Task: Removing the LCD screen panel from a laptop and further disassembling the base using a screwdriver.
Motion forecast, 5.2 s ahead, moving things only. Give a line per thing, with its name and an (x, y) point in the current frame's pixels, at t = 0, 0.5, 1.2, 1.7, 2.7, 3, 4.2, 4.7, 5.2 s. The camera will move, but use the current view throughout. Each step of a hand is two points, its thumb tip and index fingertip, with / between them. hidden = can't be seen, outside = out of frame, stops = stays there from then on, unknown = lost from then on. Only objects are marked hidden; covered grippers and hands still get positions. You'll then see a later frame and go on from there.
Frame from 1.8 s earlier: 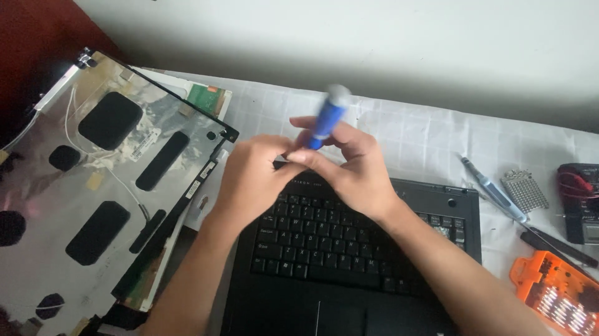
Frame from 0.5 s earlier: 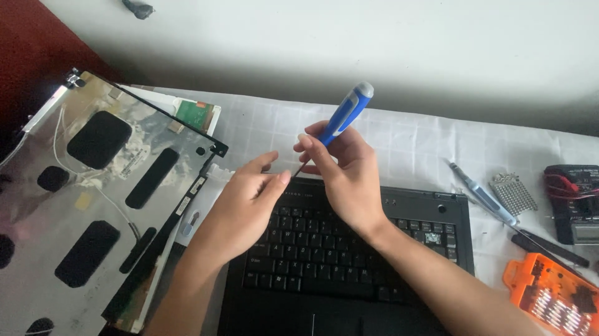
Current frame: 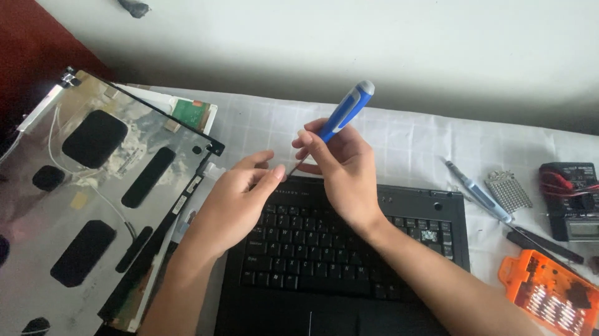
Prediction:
blue and grey screwdriver: (329, 130) (329, 130) (333, 131) (336, 132) (408, 176) (401, 187) (409, 196) (479, 195) (475, 180)
left hand: (282, 166)/(287, 180) (283, 166)/(288, 180) (283, 167)/(291, 181) (280, 166)/(293, 185) (296, 189)/(294, 188) (308, 195)/(302, 192) (391, 159)/(394, 157) (264, 184)/(263, 167) (263, 186)/(263, 173)
right hand: (304, 133)/(304, 132) (301, 135)/(304, 134) (307, 133)/(308, 135) (314, 128)/(311, 134) (401, 176)/(377, 192) (377, 196)/(364, 196) (403, 187)/(368, 195) (449, 167)/(430, 163) (450, 158)/(442, 155)

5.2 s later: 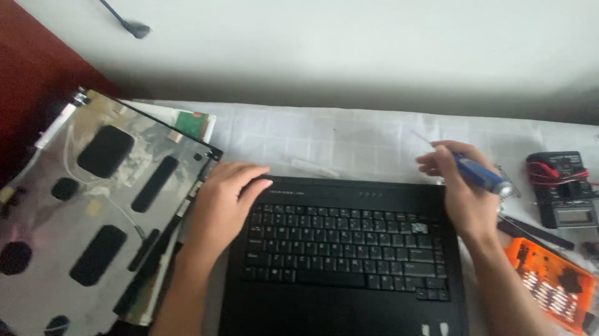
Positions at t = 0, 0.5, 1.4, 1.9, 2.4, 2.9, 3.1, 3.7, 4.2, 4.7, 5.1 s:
blue and grey screwdriver: (465, 168) (430, 193) (469, 175) (478, 168) (510, 168) (494, 174) (487, 176) (334, 135) (311, 154) (302, 116) (291, 116)
black laptop base with keyboard: (344, 273) (345, 272) (349, 271) (344, 271) (342, 271) (336, 272) (334, 272) (336, 269) (322, 253) (332, 240) (327, 211)
right hand: (441, 149)/(433, 147) (402, 180)/(400, 168) (433, 152)/(423, 154) (456, 142)/(438, 146) (497, 143)/(469, 144) (474, 172)/(450, 170) (462, 156)/(437, 168) (316, 121)/(318, 144) (297, 140)/(293, 165) (288, 92)/(291, 129) (280, 100)/(282, 132)

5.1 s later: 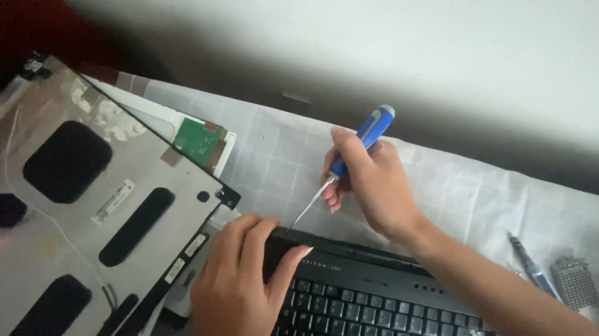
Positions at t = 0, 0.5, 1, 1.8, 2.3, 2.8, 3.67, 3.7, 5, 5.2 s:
blue and grey screwdriver: (346, 160) (342, 151) (343, 154) (320, 152) (306, 147) (309, 145) (294, 142) (295, 142) (309, 140) (303, 141)
black laptop base with keyboard: (370, 308) (366, 303) (367, 305) (366, 309) (364, 318) (370, 332) outside outside outside outside
left hand: (307, 246)/(274, 226) (307, 247)/(274, 224) (308, 247)/(274, 224) (305, 247)/(273, 228) (304, 248)/(274, 230) (305, 252)/(273, 234) (304, 251)/(276, 236) (303, 251)/(276, 235) (320, 256)/(279, 236) (317, 255)/(282, 234)
right hand: (335, 130)/(328, 179) (328, 119)/(326, 173) (331, 125)/(327, 175) (310, 126)/(309, 169) (295, 138)/(298, 169) (289, 125)/(302, 126) (292, 127)/(292, 145) (293, 127)/(293, 145) (291, 124)/(296, 150) (271, 141)/(276, 133)

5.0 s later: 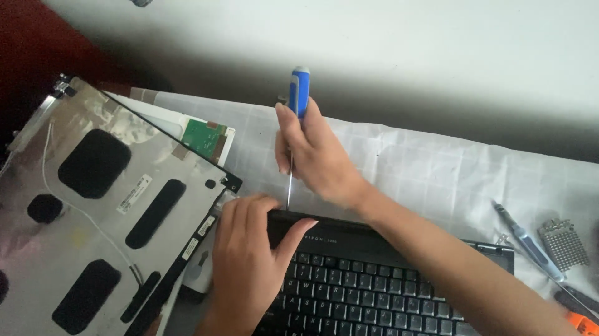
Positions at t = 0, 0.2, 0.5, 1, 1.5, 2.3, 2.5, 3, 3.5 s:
blue and grey screwdriver: (296, 123) (289, 123) (299, 125) (309, 132) (305, 133) (412, 185) (431, 229) (448, 265) (458, 297)
black laptop base with keyboard: (374, 310) (375, 311) (375, 309) (375, 309) (373, 308) (374, 323) stops
left hand: (314, 224)/(278, 210) (311, 223)/(280, 209) (312, 221)/(279, 208) (311, 222)/(277, 208) (310, 221)/(281, 213) (329, 198)/(288, 215) (321, 194)/(288, 223) (344, 231)/(329, 230) (399, 283)/(401, 277)
right hand: (278, 110)/(285, 133) (262, 124)/(266, 119) (267, 133)/(294, 77) (308, 116)/(311, 100) (304, 112)/(305, 100) (395, 139)/(402, 128) (427, 176)/(430, 161) (471, 244)/(471, 217) (524, 331)/(526, 299)

